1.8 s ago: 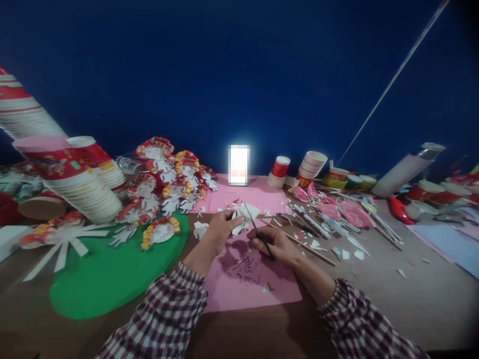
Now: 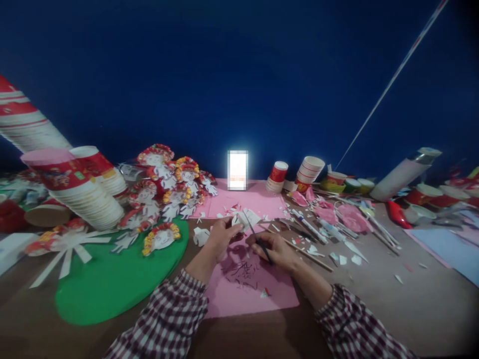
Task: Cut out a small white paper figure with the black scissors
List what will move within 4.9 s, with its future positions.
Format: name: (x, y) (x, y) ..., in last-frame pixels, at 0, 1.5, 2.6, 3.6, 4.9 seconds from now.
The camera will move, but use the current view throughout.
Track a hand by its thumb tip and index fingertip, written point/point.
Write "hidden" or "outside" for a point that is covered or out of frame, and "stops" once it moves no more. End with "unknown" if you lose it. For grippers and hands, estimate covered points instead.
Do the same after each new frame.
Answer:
small white paper figure: (245, 220) (245, 218) (247, 219) (246, 221) (228, 206)
left hand: (247, 223)/(245, 221) (247, 224)/(244, 220) (247, 224)/(246, 221) (250, 225)/(247, 222) (229, 212)/(225, 213)

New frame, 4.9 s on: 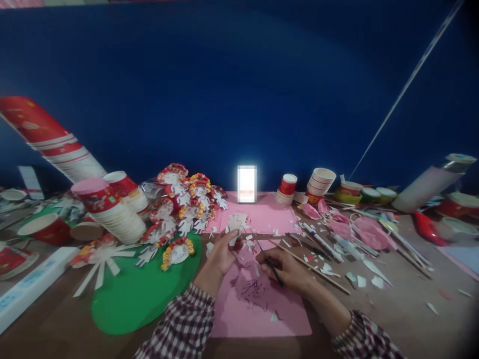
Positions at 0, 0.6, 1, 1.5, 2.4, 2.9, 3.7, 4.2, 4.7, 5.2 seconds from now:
black scissors: (268, 261) (268, 250) (269, 250) (268, 251) (261, 256) (261, 261) (265, 255) (265, 258) stops
small white paper figure: (238, 224) (240, 228) (241, 229) (240, 228) (239, 227) (243, 230) (252, 237) stops
left hand: (239, 231)/(234, 231) (243, 235)/(237, 235) (245, 237)/(239, 234) (244, 236)/(237, 234) (244, 235)/(239, 232) (249, 239)/(243, 235) (257, 246)/(252, 243) (255, 250)/(249, 245) (255, 249)/(252, 240) (254, 251)/(249, 239)

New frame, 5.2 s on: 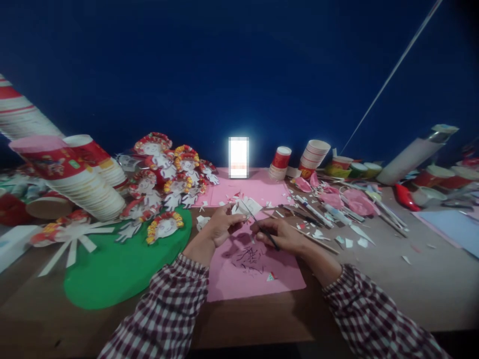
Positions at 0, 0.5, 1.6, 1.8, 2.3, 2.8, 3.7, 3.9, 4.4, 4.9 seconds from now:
left hand: (248, 218)/(242, 207) (247, 217)/(242, 207) (253, 213)/(248, 214) (252, 213)/(247, 213) (252, 212)/(246, 213) (251, 213)/(246, 215) (251, 212)/(248, 216) stops

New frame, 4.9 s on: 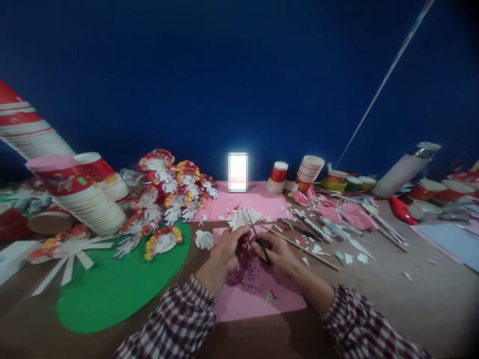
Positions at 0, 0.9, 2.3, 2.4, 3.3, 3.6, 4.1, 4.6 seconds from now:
left hand: (251, 227)/(248, 231) (250, 224)/(247, 227) (255, 227)/(250, 231) (255, 227)/(251, 231) (243, 216)/(244, 220) (224, 211)/(227, 213) (245, 219)/(240, 212) (246, 222)/(240, 213)

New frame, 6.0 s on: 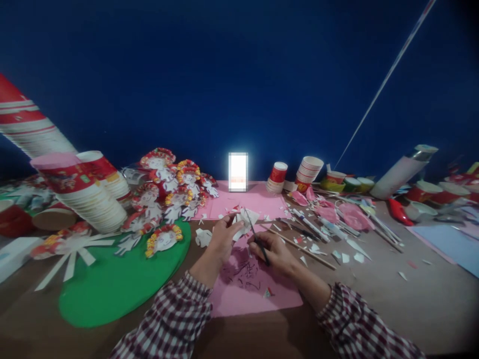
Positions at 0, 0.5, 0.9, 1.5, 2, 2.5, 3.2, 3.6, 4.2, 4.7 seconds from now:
left hand: (247, 221)/(243, 214) (244, 219)/(241, 216) (243, 218)/(241, 218) (244, 218)/(242, 218) (247, 220)/(245, 219) (249, 221)/(246, 219) (248, 222)/(246, 222) stops

